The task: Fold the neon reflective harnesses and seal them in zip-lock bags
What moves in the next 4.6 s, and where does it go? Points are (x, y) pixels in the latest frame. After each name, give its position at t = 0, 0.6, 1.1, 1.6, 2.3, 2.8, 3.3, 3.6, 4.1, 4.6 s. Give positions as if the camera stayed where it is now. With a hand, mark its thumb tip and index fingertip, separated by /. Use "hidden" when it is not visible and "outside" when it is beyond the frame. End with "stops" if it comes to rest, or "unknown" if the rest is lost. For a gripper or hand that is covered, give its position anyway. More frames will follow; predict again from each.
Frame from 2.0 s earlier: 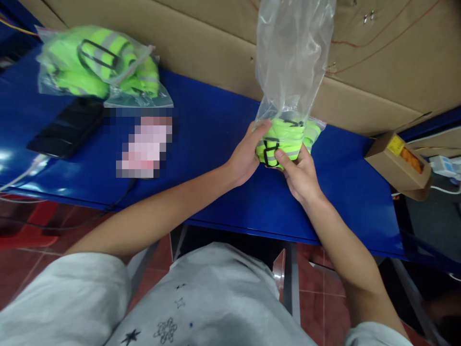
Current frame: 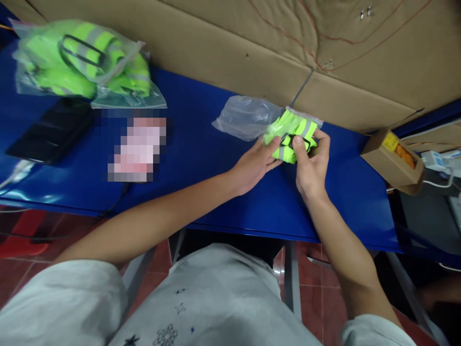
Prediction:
neon reflective harness with black buckles: (290, 136) (281, 139) (284, 137) (281, 135) (267, 134) (267, 127) (255, 137) (255, 151) (238, 169) (243, 176)
clear zip-lock bag: (249, 118) (238, 110) (239, 114) (243, 113) (240, 110) (253, 114) (254, 138) (253, 152) (244, 165) (249, 170)
left hand: (283, 135)/(285, 132) (285, 133)/(290, 133) (284, 134)/(288, 135) (297, 155)/(294, 136) (285, 130)/(275, 124) (294, 153)/(288, 146) (291, 151)/(294, 165) (301, 262)/(304, 238) (270, 154)/(265, 148) (271, 141)/(265, 143)
right hand: (294, 140)/(305, 131) (274, 154)/(296, 122) (271, 152)/(292, 127) (290, 141)/(292, 138) (277, 150)/(283, 143) (280, 145)/(284, 152) (294, 143)/(273, 138) (279, 152)/(278, 147) (261, 176)/(260, 153) (275, 162)/(273, 150)

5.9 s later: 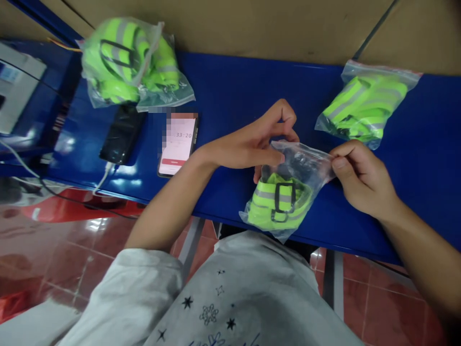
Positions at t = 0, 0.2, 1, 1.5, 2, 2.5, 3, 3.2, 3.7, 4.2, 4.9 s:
neon reflective harness with black buckles: (279, 203) (278, 203) (279, 191) (286, 183) (278, 192) (279, 196) (279, 192) (278, 192) (277, 183) stops
clear zip-lock bag: (287, 188) (286, 190) (286, 179) (292, 168) (290, 177) (291, 183) (290, 177) (288, 176) (286, 169) stops
left hand: (296, 170)/(298, 143) (292, 178)/(288, 164) (292, 135)/(288, 113) (305, 125)/(304, 118) (310, 171)/(320, 123) (308, 187)/(330, 133) (312, 172)/(321, 131) (311, 168)/(319, 133) (306, 137)/(311, 128) (303, 121)/(310, 127) (305, 114)/(311, 127)
right hand: (332, 158)/(329, 168) (329, 160)/(326, 169) (328, 162)/(327, 157) (336, 167)/(328, 154) (378, 147)/(375, 157) (341, 169)/(343, 181) (353, 182)/(339, 164) (346, 185)/(338, 178) (340, 169)/(338, 170) (340, 167)/(347, 170) (335, 162)/(349, 166)

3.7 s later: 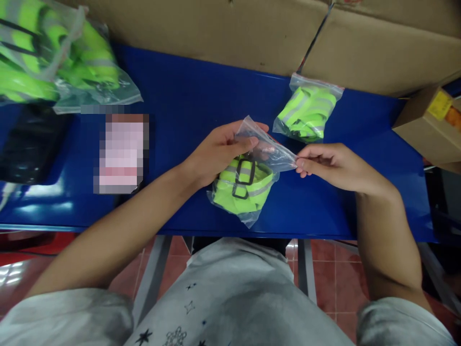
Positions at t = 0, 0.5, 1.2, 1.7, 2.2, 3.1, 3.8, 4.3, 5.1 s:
neon reflective harness with black buckles: (243, 185) (243, 183) (244, 185) (247, 189) (250, 192) (253, 200) (255, 212) (254, 214) (229, 100)
clear zip-lock bag: (249, 171) (250, 168) (251, 169) (253, 174) (254, 179) (259, 188) (264, 201) (264, 202) (229, 78)
left hand: (263, 140)/(268, 131) (258, 125)/(266, 130) (257, 118)/(267, 130) (263, 122)/(272, 131) (268, 130)/(274, 138) (276, 144)/(281, 141) (278, 172)/(284, 144) (281, 179)/(282, 133) (228, 93)/(210, 64)
right hand: (294, 167)/(294, 167) (294, 165)/(300, 167) (290, 161)/(301, 164) (284, 158)/(293, 160) (283, 159)/(290, 161) (279, 161)/(285, 164) (277, 162)/(285, 166) (283, 153)/(288, 164) (341, 113)/(348, 100)

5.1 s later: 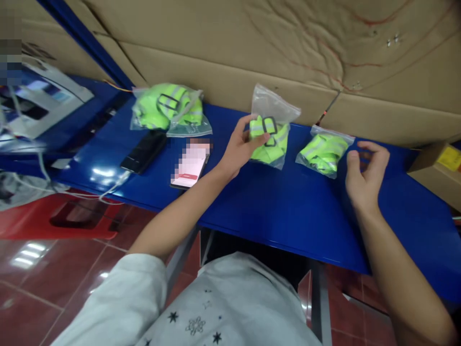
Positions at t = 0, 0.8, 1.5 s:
neon reflective harness with black buckles: (269, 138) (283, 145) (331, 156)
clear zip-lock bag: (271, 127) (284, 140) (332, 151)
sealed bag with neon harness: (324, 152) (322, 154) (360, 168)
left hand: (269, 135)/(259, 118) (276, 146)/(277, 132) (304, 141)/(302, 127)
right hand: (350, 153)/(357, 144) (324, 167)/(322, 151) (351, 96)/(346, 96)

